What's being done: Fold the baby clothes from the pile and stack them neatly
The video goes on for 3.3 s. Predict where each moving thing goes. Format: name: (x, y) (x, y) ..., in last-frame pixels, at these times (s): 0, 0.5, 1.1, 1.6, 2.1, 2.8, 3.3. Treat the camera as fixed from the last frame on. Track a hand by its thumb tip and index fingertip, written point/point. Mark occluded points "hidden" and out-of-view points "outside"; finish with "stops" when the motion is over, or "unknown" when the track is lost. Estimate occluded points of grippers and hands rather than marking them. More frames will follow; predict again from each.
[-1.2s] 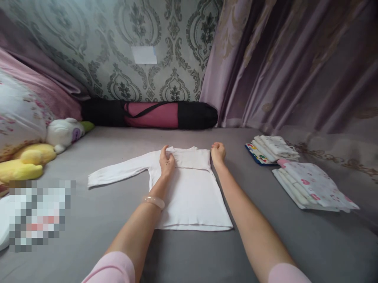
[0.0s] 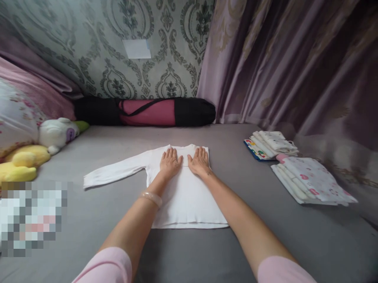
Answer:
left hand: (181, 157)/(175, 150) (173, 159)/(171, 152) (175, 160)/(172, 152) (183, 213)/(185, 191) (167, 253)/(175, 219) (89, 172)/(91, 171) (98, 175)/(93, 178)
right hand: (190, 155)/(199, 149) (196, 161)/(197, 151) (207, 191)/(199, 177) (222, 224)/(207, 211) (240, 245)/(221, 227) (181, 176)/(174, 174) (155, 154)/(153, 151)

